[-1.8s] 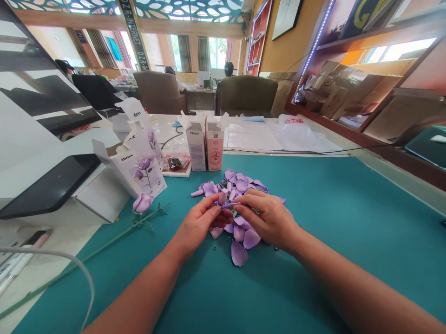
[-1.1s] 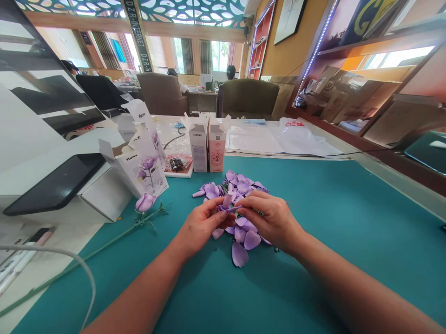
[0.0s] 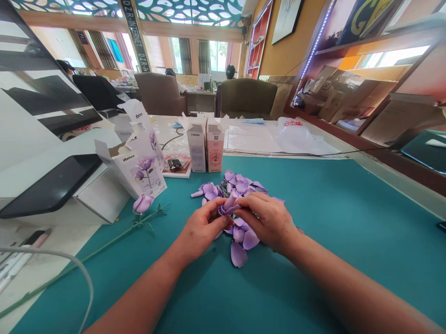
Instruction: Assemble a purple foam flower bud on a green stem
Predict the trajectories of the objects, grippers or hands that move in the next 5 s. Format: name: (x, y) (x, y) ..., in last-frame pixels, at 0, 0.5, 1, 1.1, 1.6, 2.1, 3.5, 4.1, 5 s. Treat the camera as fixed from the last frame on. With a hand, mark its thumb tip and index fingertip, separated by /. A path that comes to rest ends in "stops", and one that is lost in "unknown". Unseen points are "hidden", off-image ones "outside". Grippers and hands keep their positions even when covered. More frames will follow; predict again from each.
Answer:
purple flower bud: (228, 206) (213, 193) (194, 180) (192, 180) (191, 182) (193, 183) (217, 203) (221, 206) (219, 201)
small purple petal: hidden hidden (209, 216) (209, 216) (209, 216) (206, 219) (234, 206) (233, 207) hidden
left hand: (235, 216)/(235, 204) (221, 201)/(217, 195) (203, 191)/(204, 186) (201, 190)/(202, 184) (201, 192)/(202, 185) (203, 193)/(204, 186) (224, 211)/(228, 205) (227, 211)/(227, 216) (227, 210)/(226, 205)
right hand: (236, 208)/(235, 212) (243, 202)/(241, 207) (237, 210)/(229, 212) (238, 209)/(229, 210) (224, 224)/(221, 224) (220, 216)/(214, 216) (238, 207)/(233, 209) (237, 208)/(231, 210) (263, 181)/(258, 183)

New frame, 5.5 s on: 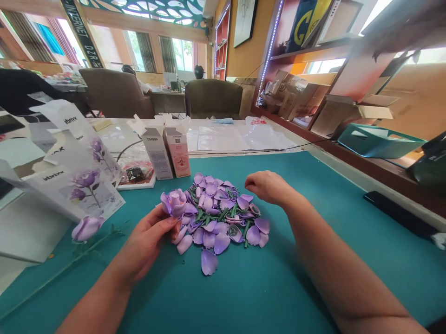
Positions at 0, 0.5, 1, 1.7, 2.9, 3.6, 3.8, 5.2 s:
purple flower bud: (174, 202) (176, 203) (174, 203) (173, 204) (179, 214) (175, 219) (177, 219) (186, 230)
small purple petal: (243, 202) hidden hidden (217, 207) (203, 209) (191, 221) (191, 222) (196, 232)
left hand: (181, 217)/(180, 217) (182, 218)/(183, 215) (181, 219)/(181, 216) (179, 219)/(179, 215) (180, 224)/(184, 221) (180, 225)/(185, 224) (182, 226)/(185, 226) (188, 240)/(190, 240)
right hand: (251, 187)/(246, 191) (222, 194)/(217, 192) (225, 193)/(221, 195) (216, 209)/(213, 209) (201, 211)/(202, 214) (198, 219)/(195, 226) (198, 219)/(195, 227) (200, 228)/(197, 236)

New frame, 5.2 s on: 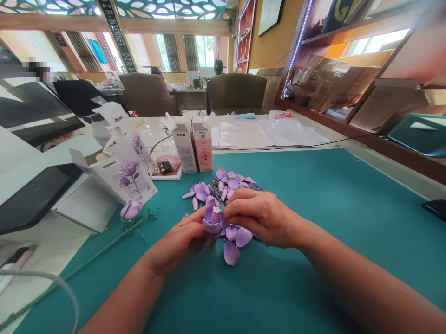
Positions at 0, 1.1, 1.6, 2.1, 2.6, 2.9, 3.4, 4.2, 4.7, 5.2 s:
purple flower bud: (213, 219) (227, 221) (228, 220) (210, 202) (197, 192) (201, 192) (206, 199) stops
rounded purple petal: (243, 238) (243, 238) (243, 238) (243, 238) (237, 220) (233, 209) (223, 214) (216, 210) stops
left hand: (215, 228)/(217, 228) (219, 226)/(231, 219) (220, 226)/(229, 221) (214, 212)/(215, 211) (202, 204)/(202, 202) (207, 206)/(207, 202) (208, 208)/(211, 204) stops
right hand: (228, 218)/(224, 226) (225, 238)/(216, 216) (225, 231)/(219, 218) (237, 209)/(234, 207) (241, 231)/(240, 236) (238, 218)/(236, 221) (224, 215)/(224, 217) (224, 208)/(220, 211) stops

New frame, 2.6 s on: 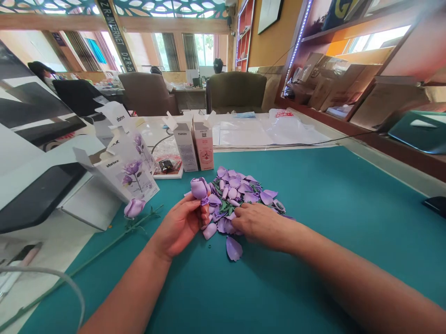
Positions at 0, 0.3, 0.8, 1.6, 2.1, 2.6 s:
purple flower bud: (199, 189) (204, 190) (208, 196) stops
rounded purple petal: (238, 216) (234, 206) (225, 210) (218, 207) stops
left hand: (204, 201)/(204, 199) (209, 203)/(209, 200) (211, 205)/(213, 201) stops
right hand: (243, 228)/(242, 233) (240, 215)/(238, 218) (226, 211)/(226, 214) (226, 205)/(222, 207) stops

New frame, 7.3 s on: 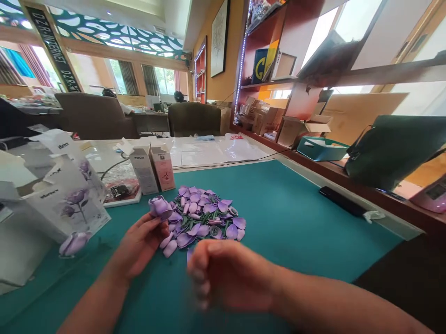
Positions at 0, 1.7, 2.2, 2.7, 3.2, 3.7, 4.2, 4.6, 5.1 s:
purple flower bud: (161, 208) (160, 212) (152, 208) (159, 213) (159, 215) (165, 221) (169, 223) (172, 225) (174, 225)
large purple petal: (190, 255) (190, 255) (190, 255) (191, 241) (192, 228) (176, 228) (175, 233) (176, 237) (177, 240)
left hand: (161, 222)/(160, 217) (165, 224)/(164, 219) (157, 220)/(156, 216) (162, 221)/(162, 219) (162, 223)/(164, 221) (166, 228)/(172, 222) (169, 230)/(174, 224) (171, 233)/(175, 228) (170, 233)/(175, 229)

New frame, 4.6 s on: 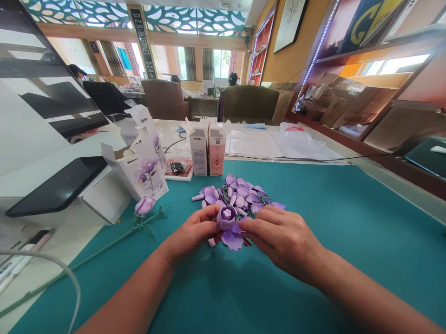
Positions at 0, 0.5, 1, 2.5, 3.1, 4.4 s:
purple flower bud: (227, 218) (230, 218) (232, 220) (231, 221) (217, 202) (216, 200)
large purple petal: (234, 237) (235, 240) (237, 241) (239, 243) (229, 216) (234, 203)
left hand: (226, 227)/(229, 221) (226, 228)/(228, 223) (226, 229)/(228, 224) (227, 231)/(230, 226) (219, 213)/(219, 213) (224, 212)/(224, 208)
right hand: (246, 228)/(242, 233) (248, 229)/(245, 239) (248, 230)/(249, 244) (248, 232)/(248, 240) (254, 216)/(251, 220) (256, 207)/(247, 201)

